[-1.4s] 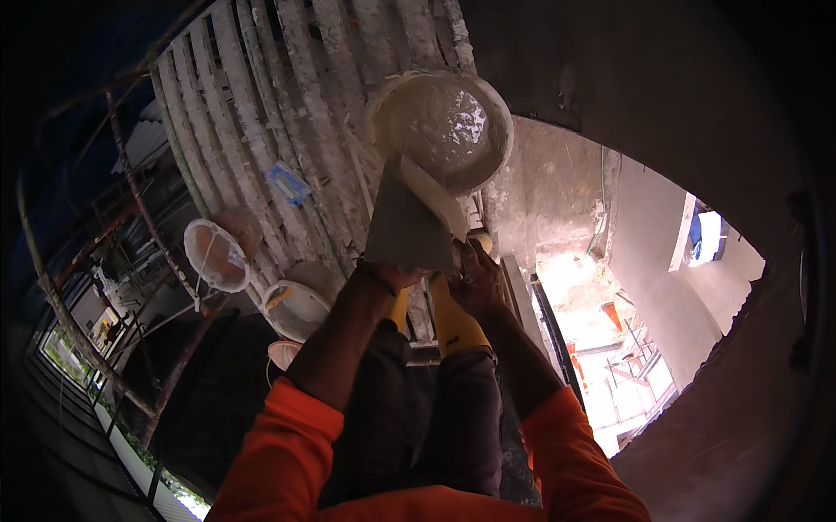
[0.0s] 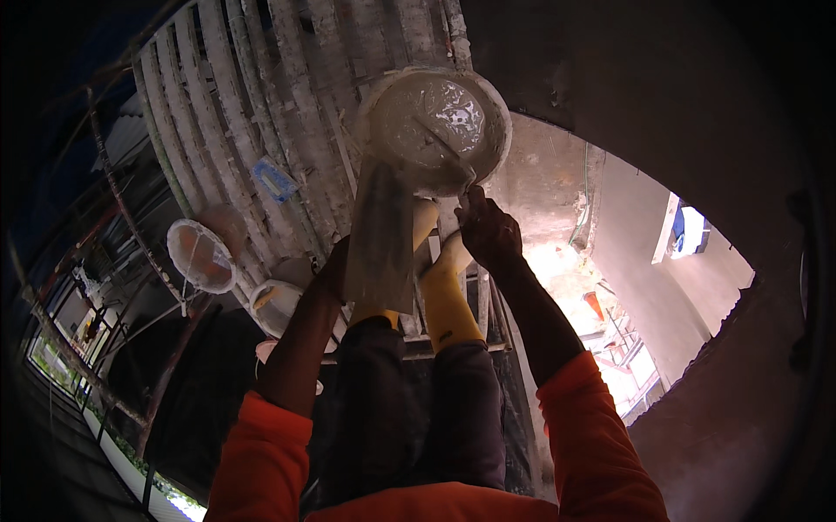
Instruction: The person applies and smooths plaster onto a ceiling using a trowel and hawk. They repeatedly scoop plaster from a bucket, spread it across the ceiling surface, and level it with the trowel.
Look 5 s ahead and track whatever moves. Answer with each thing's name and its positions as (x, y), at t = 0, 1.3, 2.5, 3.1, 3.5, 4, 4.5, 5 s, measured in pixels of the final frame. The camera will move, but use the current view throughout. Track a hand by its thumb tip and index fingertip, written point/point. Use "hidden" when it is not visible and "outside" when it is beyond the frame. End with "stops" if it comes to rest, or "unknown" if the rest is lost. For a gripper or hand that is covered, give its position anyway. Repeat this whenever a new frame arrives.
rectangular plastering trowel with yellow handle: (381, 238) (412, 180) outside outside (530, 516) (540, 515) (556, 466) (575, 431)
small scooping trowel: (445, 151) (460, 230) hidden hidden hidden hidden hidden hidden
left hand: (368, 240)/(383, 230) (431, 209)/(429, 188) (601, 521)/(593, 478) (571, 491)/(567, 465) (550, 395)/(566, 349) (574, 438)/(591, 401) (585, 413)/(601, 370) (554, 453)/(562, 415)
right hand: (464, 214)/(473, 197) (459, 346)/(477, 337) outside outside (527, 520)/(538, 510) (535, 518)/(547, 511) (556, 471)/(560, 461) (575, 434)/(572, 427)

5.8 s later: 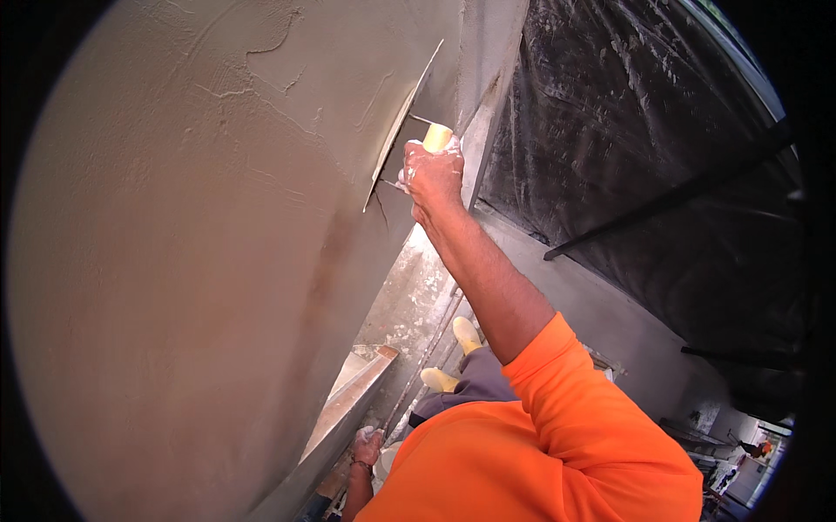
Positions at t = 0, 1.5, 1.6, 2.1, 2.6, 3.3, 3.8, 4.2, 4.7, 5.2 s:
rectangular plastering trowel with yellow handle: (406, 128) (454, 199) (447, 189) (427, 188) (378, 272) (408, 248) (398, 240) (403, 256) (392, 218) (288, 85)
left hand: (380, 430)/(371, 428) (386, 443)/(380, 443) (392, 448)/(385, 451) (388, 460)/(381, 461) (373, 468)/(367, 467) (379, 461)/(375, 458) (389, 444)/(383, 441) (395, 458)/(388, 455) (385, 454)/(379, 452) (380, 421)/(372, 419)
right hand: (421, 141)/(427, 145) (454, 202)/(461, 199) (452, 192)/(458, 189) (434, 199)/(442, 196) (387, 286)/(393, 281) (412, 249)/(415, 250) (395, 262)/(404, 259) (405, 255)/(406, 261) (393, 224)/(397, 227) (358, 22)/(349, 36)

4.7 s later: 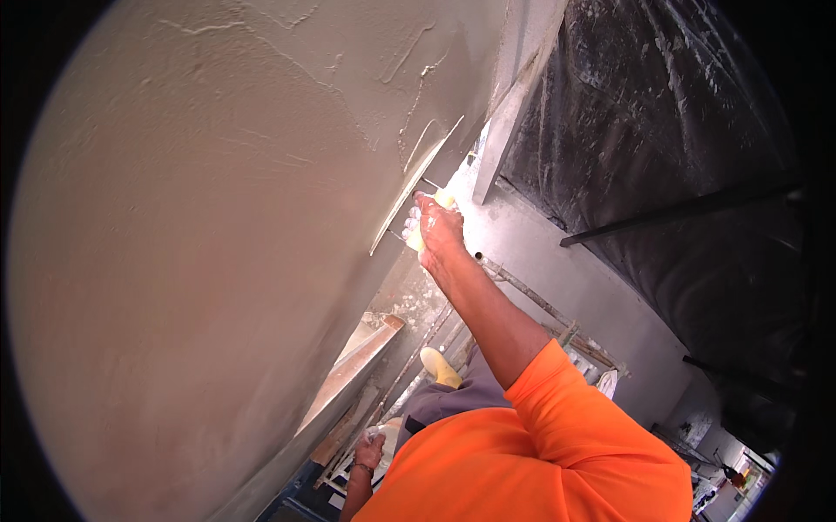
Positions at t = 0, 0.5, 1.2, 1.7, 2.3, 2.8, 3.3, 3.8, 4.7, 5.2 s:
rectangular plastering trowel with yellow handle: (415, 187) (301, 14) (480, 158) (456, 132) (466, 149) (476, 137) (476, 145) (457, 154) outside (503, 168)
left hand: (383, 434)/(377, 430) (381, 399)/(373, 395) (381, 442)/(374, 439) (396, 424)/(387, 420) (405, 442)/(396, 441) (389, 410)/(380, 407) (400, 415)/(390, 413) (410, 419)/(399, 418) (390, 383)/(381, 381) (396, 424)/(389, 422)
right hand: (416, 194)/(420, 198) outside (485, 158)/(487, 160) (460, 141)/(470, 142) (470, 152)/(474, 153) (471, 151)/(475, 148) (483, 148)/(488, 151) (465, 156)/(467, 158) outside (506, 170)/(505, 175)

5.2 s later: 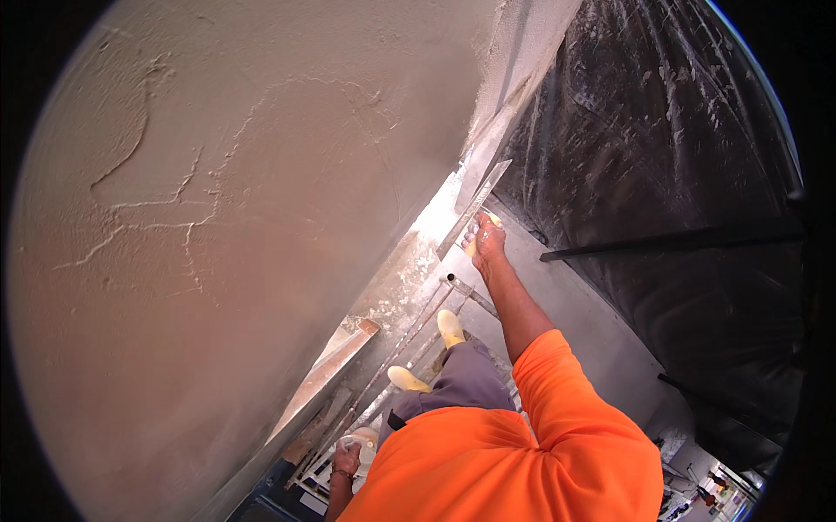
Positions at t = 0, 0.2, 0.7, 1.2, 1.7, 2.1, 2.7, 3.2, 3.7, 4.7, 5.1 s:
rectangular plastering trowel with yellow handle: (474, 209) (456, 193) (434, 165) (420, 199) (482, 174) (456, 177) (393, 229) (301, 329) (447, 241) (405, 324) (367, 325)
left hand: (358, 442)/(352, 439) (354, 455)/(348, 451) (353, 438)/(346, 433) (358, 439)/(351, 435) (359, 432)/(353, 429) (364, 469)/(357, 468) (343, 470)/(337, 467) (331, 469)/(325, 464) (350, 451)/(344, 446) (404, 343)/(404, 334) (363, 342)/(364, 338)
right hand: (477, 211)/(476, 216) (460, 191)/(462, 197) (435, 178)/(443, 180) (421, 203)/(423, 206) (481, 181)/(483, 184) (457, 183)/(461, 184) (396, 248)/(400, 245) (316, 354)/(317, 350) (445, 240)/(444, 246) (415, 306)/(417, 316) (371, 323)/(390, 313)

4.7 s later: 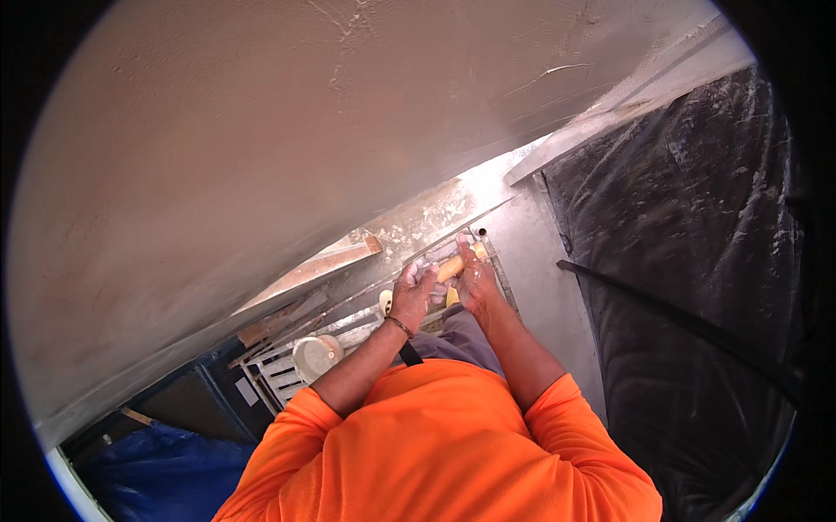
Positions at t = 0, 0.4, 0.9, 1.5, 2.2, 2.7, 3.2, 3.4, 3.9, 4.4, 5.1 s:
rectangular plastering trowel with yellow handle: (441, 248) (396, 235) (389, 216) (416, 146) (485, 208) (467, 176) (506, 142) (532, 100) hidden hidden (306, 381)
left hand: (434, 266)/(435, 258) (383, 249)/(386, 246) (377, 229)/(378, 227) (364, 190)/(373, 180) (460, 226)/(454, 219) (453, 193)/(452, 190) (475, 164)/(473, 161) (491, 131)/(488, 127) unknown
right hand: (461, 235)/(455, 247) (404, 233)/(423, 233) (399, 218)/(412, 217) (421, 170)/(431, 164) (495, 213)/(494, 209) (478, 181)/(482, 177) (514, 146)/(510, 147) (544, 111)/(534, 115) unknown

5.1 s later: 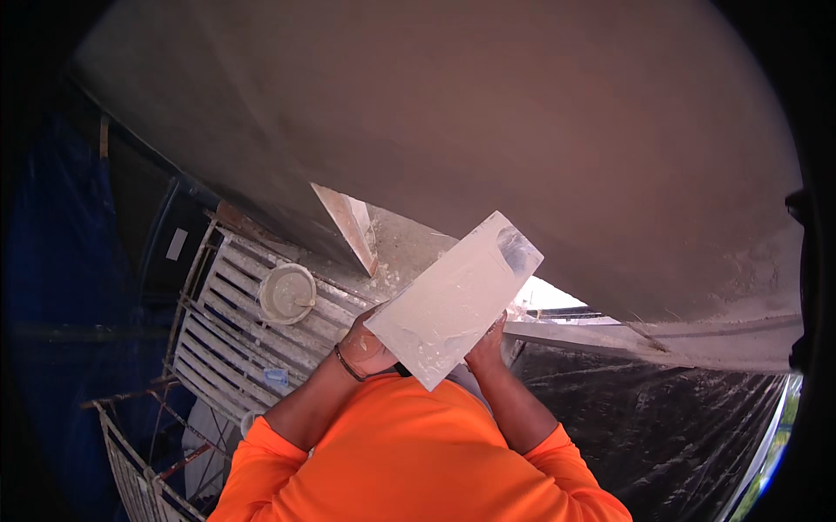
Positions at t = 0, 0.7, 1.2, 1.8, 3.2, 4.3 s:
rectangular plastering trowel with yellow handle: (453, 300) (282, 396) (308, 413) (293, 331) (290, 294) (625, 326)
small scooping trowel: (299, 304) (299, 304) (298, 298) (277, 302) hidden hidden
left hand: (393, 312)/(427, 298) (274, 407)/(284, 393) (303, 423)/(308, 413) (304, 340)/(300, 329) (282, 308)/(290, 295) (622, 329)/(623, 320)
right hand: (471, 306)/(464, 287) (320, 314)/(322, 307) (308, 302)/(306, 294) (308, 305)/(302, 295) (329, 328)/(328, 315) (643, 346)/(643, 337)

